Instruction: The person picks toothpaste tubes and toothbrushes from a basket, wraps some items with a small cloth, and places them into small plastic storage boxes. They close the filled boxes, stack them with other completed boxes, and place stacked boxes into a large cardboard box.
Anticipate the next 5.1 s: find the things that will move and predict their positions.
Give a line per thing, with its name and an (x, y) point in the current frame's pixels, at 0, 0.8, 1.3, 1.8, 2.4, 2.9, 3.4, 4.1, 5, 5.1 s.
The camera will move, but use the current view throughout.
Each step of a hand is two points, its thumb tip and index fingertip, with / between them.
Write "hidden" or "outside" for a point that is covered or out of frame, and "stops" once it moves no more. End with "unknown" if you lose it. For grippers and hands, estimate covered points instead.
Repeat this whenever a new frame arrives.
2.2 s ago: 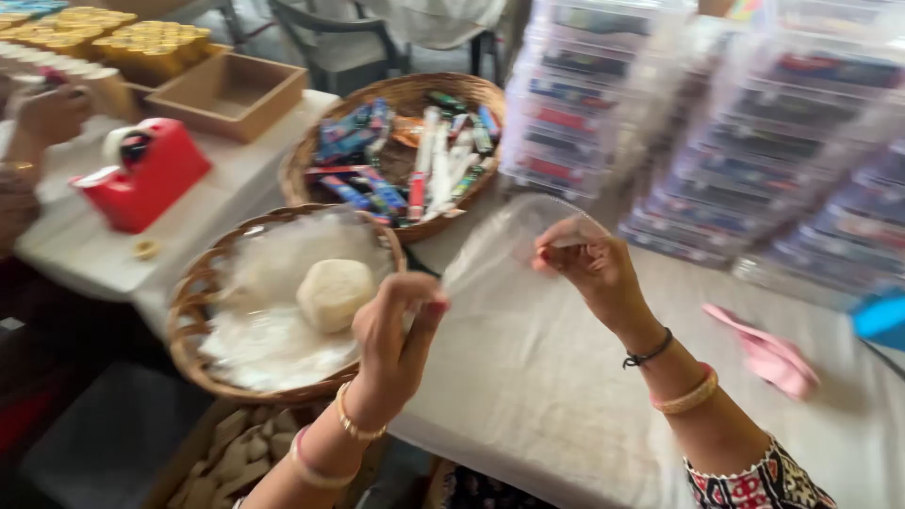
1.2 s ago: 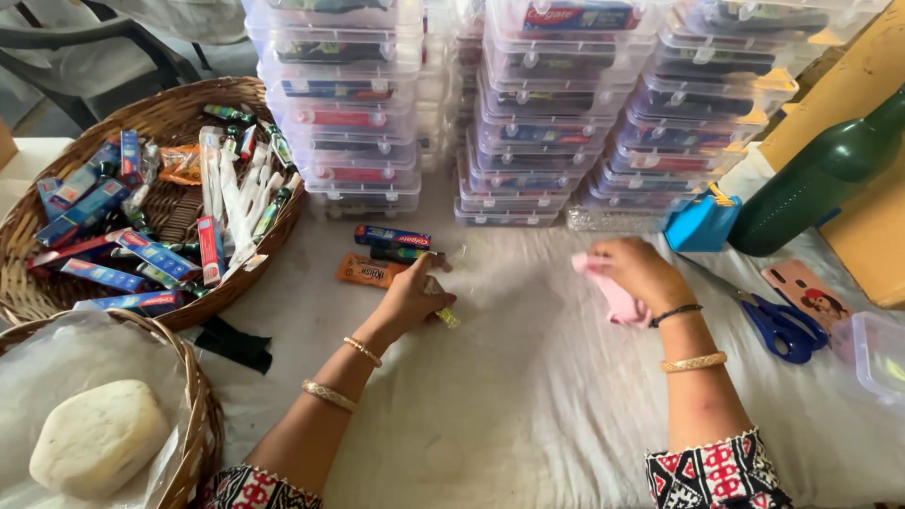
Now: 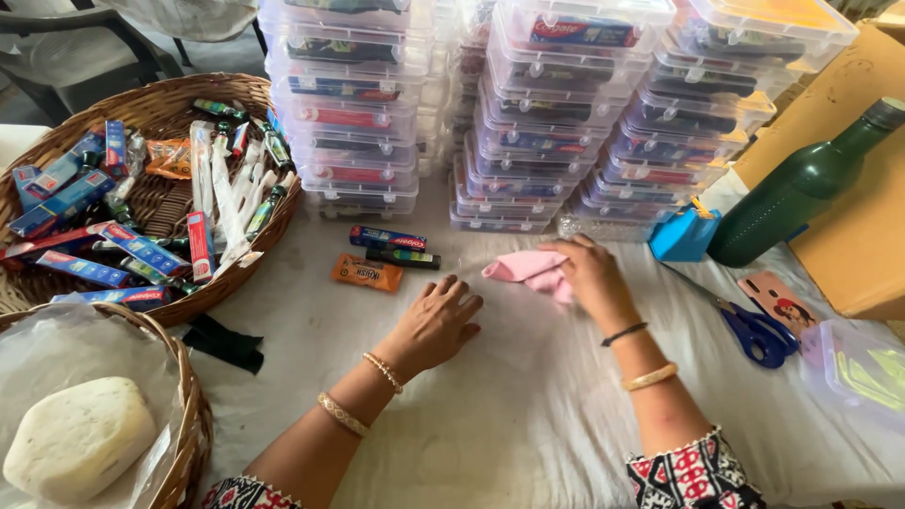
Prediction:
clear plastic bag: (498, 300) (492, 302) (501, 300) (482, 309) (471, 316) (463, 318) (475, 317) (503, 319) (495, 310) (496, 310)
pink cloth: (534, 271) (509, 259) (569, 310) (585, 294) (618, 260) stops
small dark green bottle: (403, 257) (403, 257) (403, 257) (403, 257) (403, 257) (406, 261) (420, 247) (562, 248) (547, 269) (543, 274)
left hand: (477, 330)/(478, 305) (480, 338)/(477, 308) (480, 339)/(461, 308) (445, 288)/(435, 276) (381, 257)/(370, 250) (390, 274)/(387, 241) (431, 255)/(420, 237) (490, 333)/(483, 307) (484, 312)/(471, 306) (483, 312)/(473, 308)
right hand: (570, 267)/(549, 249) (506, 287)/(488, 264) (575, 313)/(554, 317) (568, 273)/(554, 251) (505, 307)/(503, 283) (503, 309)/(509, 295) (496, 285)/(496, 266) (547, 251)/(572, 212) (547, 250)/(557, 229) (542, 258)/(548, 234)

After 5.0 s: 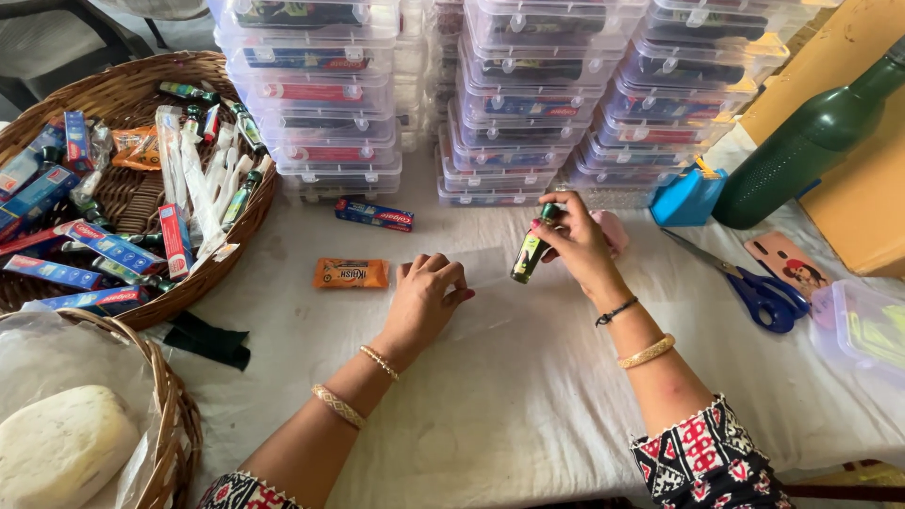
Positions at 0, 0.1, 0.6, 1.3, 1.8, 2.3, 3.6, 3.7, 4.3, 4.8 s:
clear plastic bag: (484, 290) (484, 290) (484, 288) (485, 289) (478, 287) (480, 281) (476, 276) (476, 279) (442, 298) (449, 300)
small dark green bottle: (534, 245) (531, 251) (537, 239) (529, 269) (535, 280) (540, 279) (485, 268) (478, 280) (446, 301) (458, 319)
left hand: (472, 293)/(458, 288) (471, 293)/(460, 289) (471, 287)/(460, 285) (470, 286)/(462, 282) (466, 274)/(457, 269) (461, 269)/(453, 263) (464, 277)/(462, 268) (461, 277)/(459, 269) (395, 238)/(390, 228) (387, 247)/(386, 209)
right hand: (535, 225)/(544, 201) (530, 233)/(536, 207) (549, 215)/(555, 197) (528, 235)/(522, 225) (505, 247)/(503, 240) (506, 262)/(505, 240) (513, 238)/(516, 236) (508, 240)/(501, 249) (480, 319)/(457, 284) (477, 329)/(456, 305)

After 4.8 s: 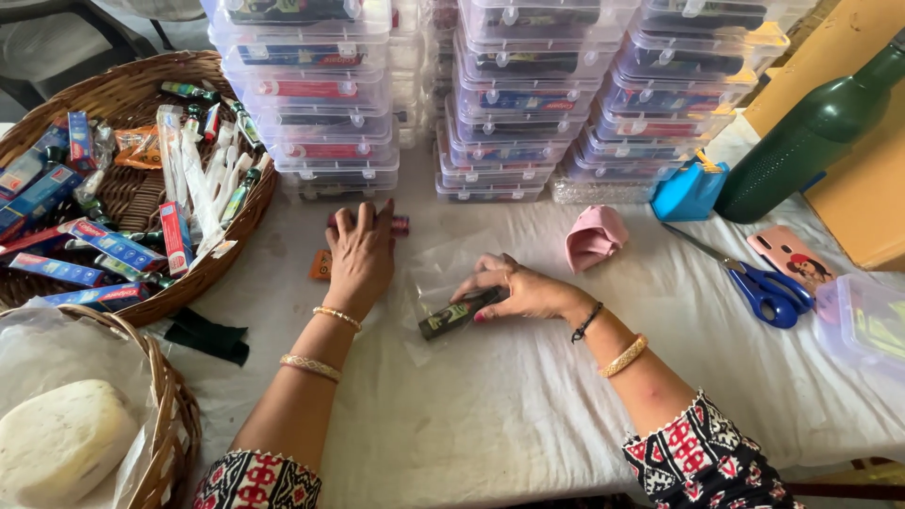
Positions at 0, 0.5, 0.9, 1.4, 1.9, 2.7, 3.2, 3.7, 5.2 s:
clear plastic bag: (450, 294) (445, 302) (454, 310) (491, 241) (487, 244) (489, 248) (488, 252) (488, 258) (480, 260)
small dark green bottle: (458, 312) (450, 313) (455, 312) (498, 254) (487, 265) (487, 265) (487, 265) (486, 274) (484, 280)
blue and red toothpaste box: (371, 225) (401, 219) (472, 256) (522, 218) (580, 205) (492, 238) (488, 249) (486, 258) (477, 262)
orange soap packet: (324, 264) (324, 264) (324, 264) (324, 264) (324, 264) (324, 264) (324, 264) (324, 264) (412, 246)
left hand: (389, 242)/(387, 204) (412, 232)/(410, 200) (461, 269)/(466, 238) (445, 266)/(432, 246) (454, 291)/(451, 272) (454, 293)/(449, 264) (456, 294)/(448, 256) (451, 268)/(447, 240) (410, 253)/(390, 236)
right hand: (478, 323)/(457, 299) (491, 306)/(475, 276) (488, 269)/(482, 242) (559, 203)/(550, 208) (616, 186)/(610, 183) (533, 237)/(528, 223) (518, 258)/(499, 241) (519, 264)/(500, 248) (548, 200)/(547, 195)

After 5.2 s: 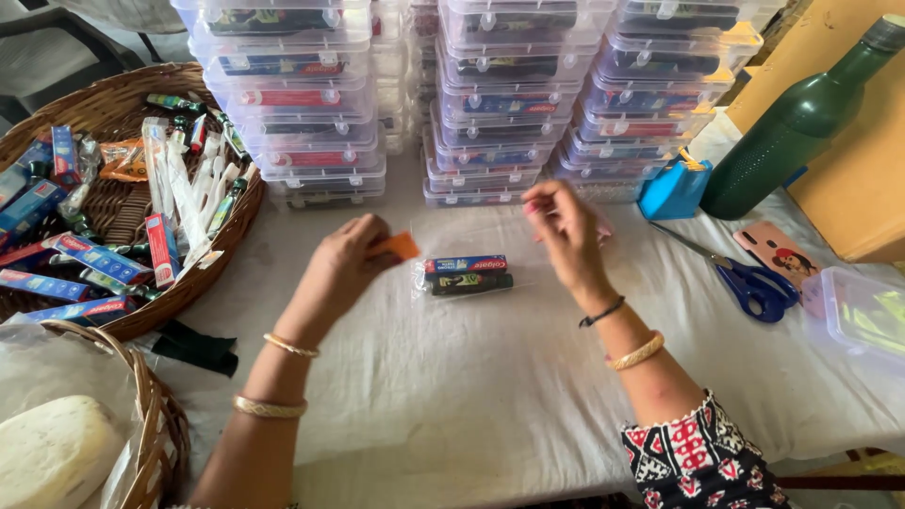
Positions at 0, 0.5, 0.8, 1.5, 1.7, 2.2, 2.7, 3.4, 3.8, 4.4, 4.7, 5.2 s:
clear plastic bag: (470, 263) (474, 264) (472, 263) (472, 259) (471, 259) (479, 258) (463, 266) (463, 270) (457, 266) (458, 283) stops
orange soap packet: (394, 247) (562, 195) (547, 234) (458, 242) (451, 245) (459, 241) (435, 248) (452, 248) (448, 247) stops
clear hinged plastic box: (857, 311) (857, 311) (857, 311) (857, 311) (857, 311) (857, 311) (857, 311) (857, 311) (883, 335) (853, 318) (724, 222) (436, 220)
left hand: (400, 258)/(380, 242) (447, 274)/(428, 245) (439, 290)/(420, 248) (443, 298)/(419, 241) (445, 296)/(419, 234) (459, 297)/(446, 245) (477, 309)/(479, 255) (467, 293)/(480, 257) (464, 291)/(475, 257) (464, 293)/(470, 248) (438, 260)/(430, 223) (394, 249)/(384, 212)
right hand: (535, 202)/(533, 198) (584, 180)/(590, 172) (561, 214)/(568, 202) (529, 210)/(501, 200) (532, 210)/(502, 194) (512, 239)/(514, 214) (498, 253)/(495, 239) (531, 224)/(532, 209) (767, 292)/(819, 270) (843, 350)/(856, 336) (763, 286)/(761, 266) (470, 255)/(471, 236)

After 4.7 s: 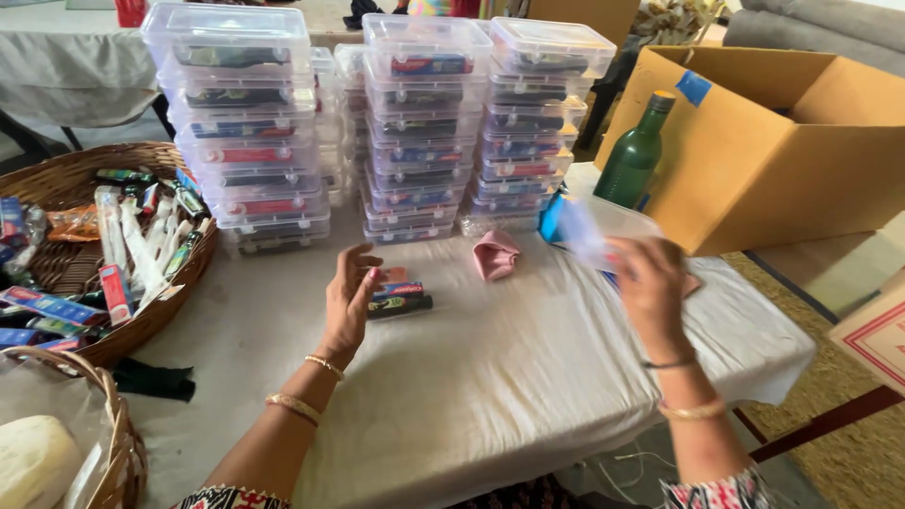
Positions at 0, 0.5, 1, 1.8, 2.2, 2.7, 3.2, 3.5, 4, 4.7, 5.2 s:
pink cloth: (495, 254) (495, 254) (476, 223) (456, 234) (444, 240) (491, 238) stops
clear hinged plastic box: (601, 233) (379, 256) (410, 275) (409, 290) (408, 269) (391, 250) (397, 257) stops
left hand: (383, 271)/(374, 247) (346, 272)/(334, 246) (371, 274)/(362, 249) (397, 299)/(392, 257) (369, 277)/(361, 240) (346, 267)/(336, 234) (392, 295)/(370, 252) (382, 289)/(366, 254) (387, 285)/(368, 256) (390, 280)/(357, 270) (382, 299)/(367, 249)
right hand: (616, 258)/(610, 244) (409, 267)/(408, 253) (475, 215)/(474, 206) (392, 277)/(388, 248) (458, 228)/(456, 234) (436, 239)/(436, 215) (425, 266)/(423, 231) (423, 260)/(427, 230) (435, 253)/(439, 241) (420, 263)/(433, 235) (419, 264)/(430, 239)

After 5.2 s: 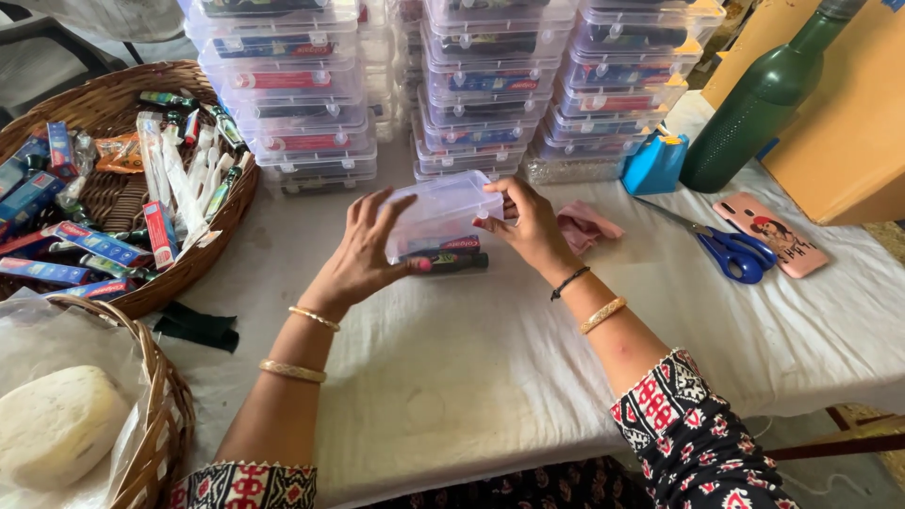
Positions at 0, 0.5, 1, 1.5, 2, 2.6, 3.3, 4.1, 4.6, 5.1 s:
clear plastic bag: (451, 254) (451, 254) (451, 254) (447, 247) (493, 222) (535, 200) (447, 250) (449, 260) stops
small dark green bottle: (450, 262) (450, 262) (450, 262) (450, 262) (495, 236) (538, 235) (441, 268) (445, 277) stops
blue and red toothpaste box: (445, 245) (445, 245) (445, 245) (445, 245) (483, 216) (550, 202) (447, 247) (447, 261) stops
orange soap packet: (429, 229) (429, 229) (429, 229) (429, 229) (478, 201) (505, 179) (431, 233) (441, 246) stops
clear hinged plastic box: (444, 215) (429, 220) (388, 192) (381, 209) (385, 215) (421, 226) (435, 231) stops
left hand: (429, 261)/(413, 201) (399, 230)/(379, 191) (308, 185)/(318, 201) (302, 187)/(313, 201) (312, 190)/(323, 206) (363, 211)/(348, 212) (395, 218)/(385, 202) (418, 282)/(426, 245) (418, 289)/(414, 245) (417, 292)/(402, 260)
right hand: (473, 221)/(487, 190) (474, 239)/(480, 175) (481, 230)/(491, 193) (479, 223)/(486, 201) (520, 194)/(520, 184) (583, 154)/(598, 143) (470, 222)/(474, 214) (470, 277)/(461, 245) (476, 281)/(462, 242) (475, 270)/(494, 264)

